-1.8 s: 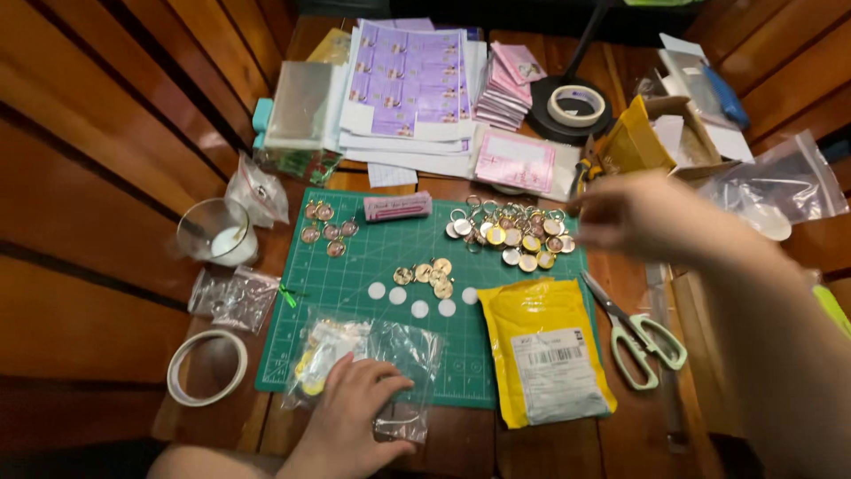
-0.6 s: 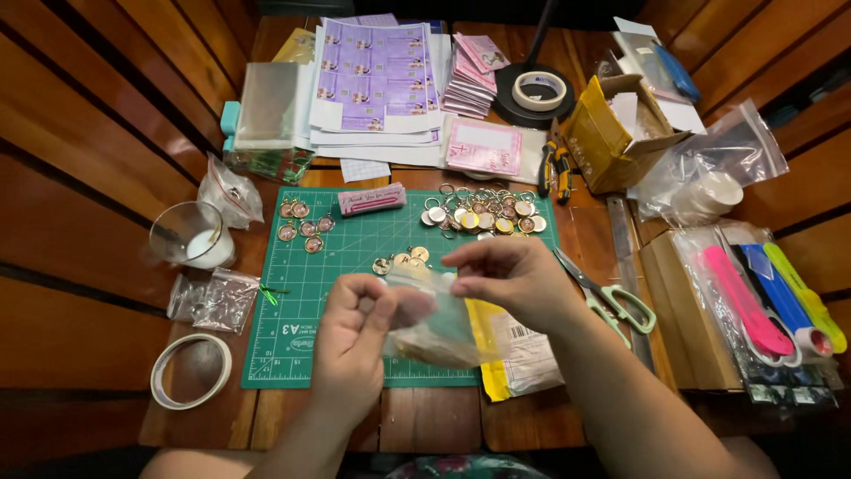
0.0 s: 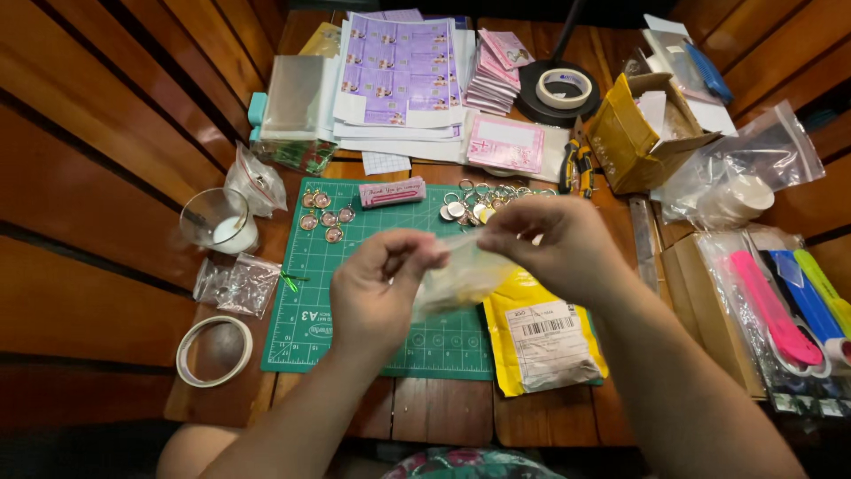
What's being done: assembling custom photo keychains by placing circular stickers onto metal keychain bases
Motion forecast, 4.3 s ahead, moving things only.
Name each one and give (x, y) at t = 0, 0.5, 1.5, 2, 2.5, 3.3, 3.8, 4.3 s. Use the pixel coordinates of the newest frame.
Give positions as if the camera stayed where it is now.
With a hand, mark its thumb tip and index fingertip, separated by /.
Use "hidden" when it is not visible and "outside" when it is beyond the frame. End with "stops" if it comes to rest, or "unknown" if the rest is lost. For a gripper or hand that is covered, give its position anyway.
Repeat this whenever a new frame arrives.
clear zip bag of gold keychain parts: (459, 275) (463, 256) (475, 228) (468, 216) (451, 226) (426, 224) (439, 225) (439, 226)
left hand: (433, 252)/(430, 244) (451, 210)/(450, 205) (409, 169)/(419, 192) (406, 126)/(412, 134) (449, 273)/(449, 244) (455, 282)/(450, 267) (422, 245)/(449, 263) (423, 248)/(441, 253)
right hand: (481, 245)/(483, 238) (460, 214)/(464, 210) (557, 189)/(556, 188) (479, 243)/(440, 232) (504, 232)/(463, 237) (494, 247)/(476, 242) (502, 242)/(486, 241) (500, 243)/(483, 240)

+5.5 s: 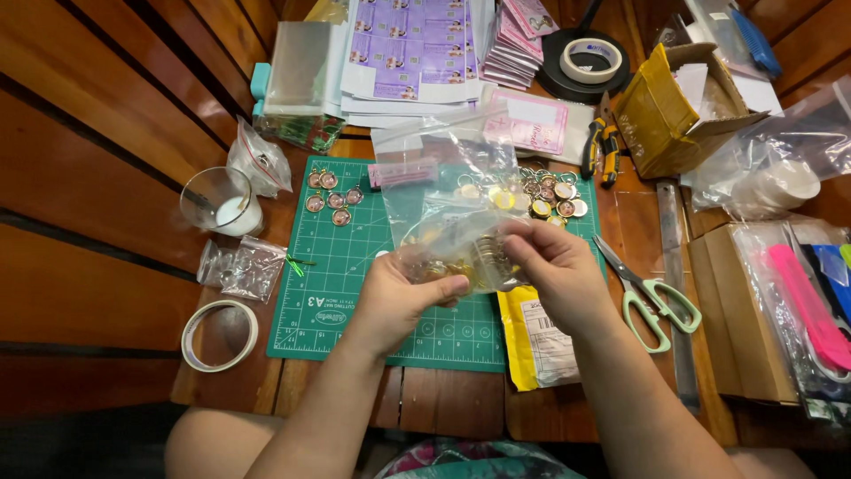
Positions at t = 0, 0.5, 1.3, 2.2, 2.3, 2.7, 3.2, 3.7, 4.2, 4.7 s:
clear zip bag of gold keychain parts: (449, 210) (453, 209) (474, 208) (520, 326) (472, 233) (474, 239) (497, 280) (493, 268) stops
left hand: (472, 280)/(457, 259) (471, 281)/(455, 251) (464, 281)/(449, 250) (467, 290)/(447, 274) (476, 295)/(466, 258) (462, 268)/(470, 256) (450, 279)/(470, 267) (489, 331)/(487, 251) (491, 275)/(480, 235) (486, 281)/(485, 253)
right hand: (509, 239)/(500, 227) (486, 272)/(493, 227) (497, 256)/(510, 238) (509, 282)/(515, 263) (498, 280)/(501, 258) (501, 268)/(483, 251) (530, 284)/(507, 271) (508, 284)/(497, 248) (508, 272)/(504, 238) (538, 247)/(554, 184)

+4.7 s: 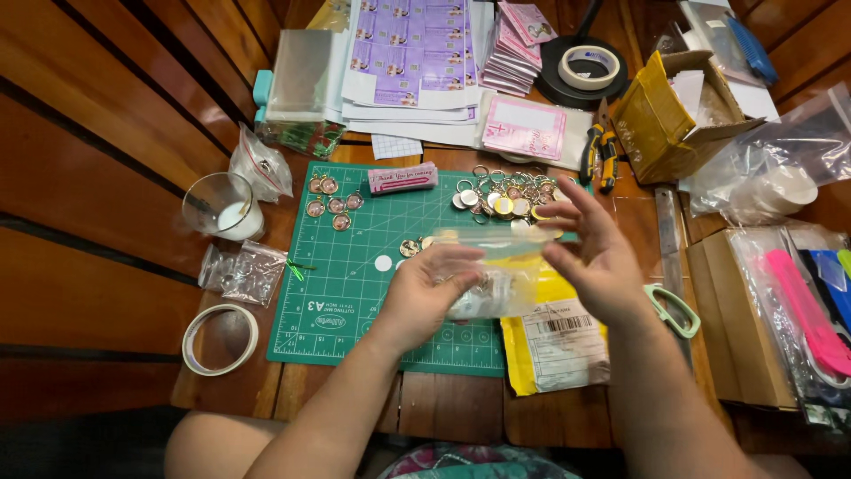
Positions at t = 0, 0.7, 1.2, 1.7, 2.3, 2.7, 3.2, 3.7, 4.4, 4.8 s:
clear zip bag of gold keychain parts: (492, 275) (589, 316) (585, 314) (580, 313) (579, 318) (581, 319) (579, 321) (582, 318) stops
left hand: (487, 283)/(485, 256) (587, 291)/(578, 262) (611, 279)/(594, 298) (611, 278)/(588, 295) (606, 277)/(589, 296) (603, 279)/(588, 296) (600, 282)/(589, 297) (596, 292)/(585, 302) (587, 288)/(586, 301) (587, 294)/(580, 305)
right hand: (538, 250)/(554, 187) (616, 292)/(621, 299) (617, 291)/(607, 291) (608, 293)/(605, 301) (608, 296)/(602, 297) (606, 297)/(600, 299) (596, 296)/(596, 299) (597, 290)/(597, 300) (591, 295)/(589, 289) (596, 287)/(592, 294)

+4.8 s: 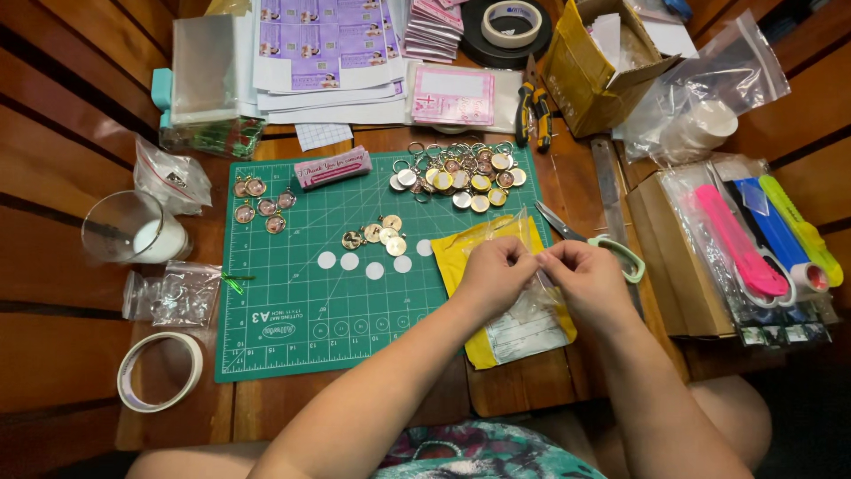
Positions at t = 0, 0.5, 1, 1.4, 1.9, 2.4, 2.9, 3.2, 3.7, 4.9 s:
clear zip bag of gold keychain parts: (532, 282) (534, 269) (522, 268) (532, 255) (537, 248) (530, 253) (528, 224) (524, 223) (525, 227) (544, 274)
left hand: (532, 259)/(527, 271) (529, 254)/(536, 257) (499, 268)/(473, 228) (519, 264)/(492, 261) (522, 227)/(530, 230) (506, 241)/(525, 218) (497, 220)/(504, 214) (524, 237)/(512, 211) (524, 230)/(508, 206) (507, 270)/(484, 255)
right hand: (539, 251)/(536, 259) (549, 245)/(544, 237) (545, 270)/(539, 238) (561, 244)/(565, 205) (549, 223)/(543, 212) (536, 243)/(535, 214) (535, 239)/(542, 206) (521, 239)/(531, 215) (519, 237)/(534, 221) (576, 275)/(585, 278)

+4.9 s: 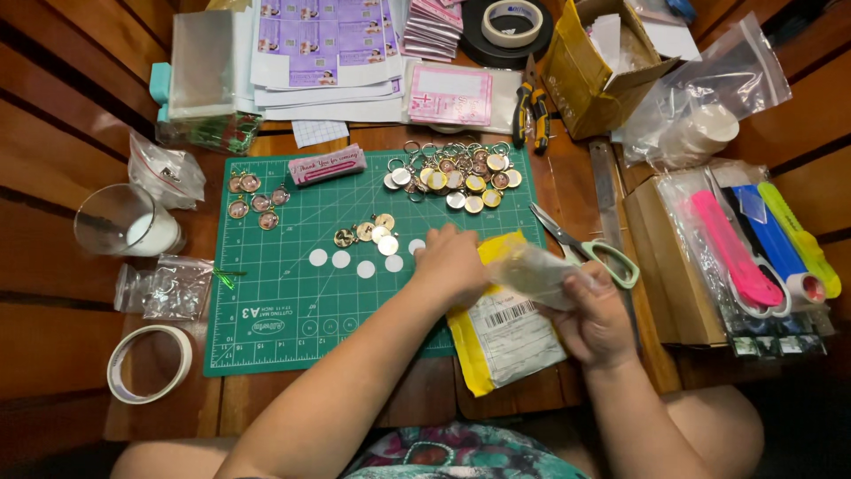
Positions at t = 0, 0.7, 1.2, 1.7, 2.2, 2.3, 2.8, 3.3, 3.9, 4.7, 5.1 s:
clear zip bag of gold keychain parts: (539, 275) (579, 332) (700, 314) (693, 312) (594, 302) (593, 296) hidden hidden hidden hidden hidden
yellow padded mailer with shipping label: (505, 319) (541, 253) (535, 270) (543, 284) (538, 268) (539, 268) (540, 258) (569, 245) (566, 238) (546, 262) (577, 254)
large empty-looking clear zip bag: (709, 88) (709, 88) (709, 88) (709, 88) (709, 88) (709, 88) (709, 88) (714, 88) (771, 18) (551, 197) (556, 234)
left hand: (501, 271)/(479, 255) (511, 244)/(511, 245) (508, 318)/(535, 240) (513, 329)/(544, 265) (522, 297)/(560, 258) (499, 285)/(561, 254) (519, 272)/(569, 249) (507, 248)/(542, 232) (510, 242)/(545, 233) (542, 227)/(538, 228) (542, 240)/(549, 237)
right hand: (570, 277)/(579, 280) (614, 337)/(620, 314) (765, 302)/(750, 300) (770, 302)/(753, 301) (654, 350)/(627, 322) (640, 332)/(619, 307) (557, 271)/(561, 276) (758, 94)/(797, 67) outside (604, 220)/(599, 208) (570, 274)/(603, 168)

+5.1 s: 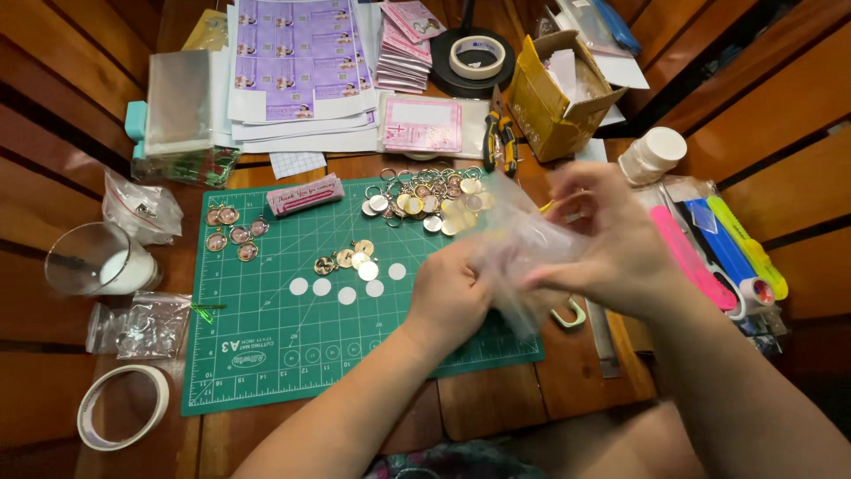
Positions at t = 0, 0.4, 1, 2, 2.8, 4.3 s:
yellow padded mailer with shipping label: (539, 273) (521, 290) (509, 272) (489, 265) (505, 267) (656, 120)
large empty-looking clear zip bag: (519, 255) (522, 251) (574, 284) hidden hidden hidden
left hand: (508, 261)/(515, 257) (506, 255)/(518, 244) (514, 298)/(530, 252) (498, 293)/(514, 215) (510, 287)/(492, 265) (439, 306)/(443, 300)
right hand: (534, 292)/(557, 193) (522, 270)/(524, 221) (554, 279)/(557, 244) (507, 279)/(508, 270) (517, 278)/(558, 225) (690, 132)/(718, 107)

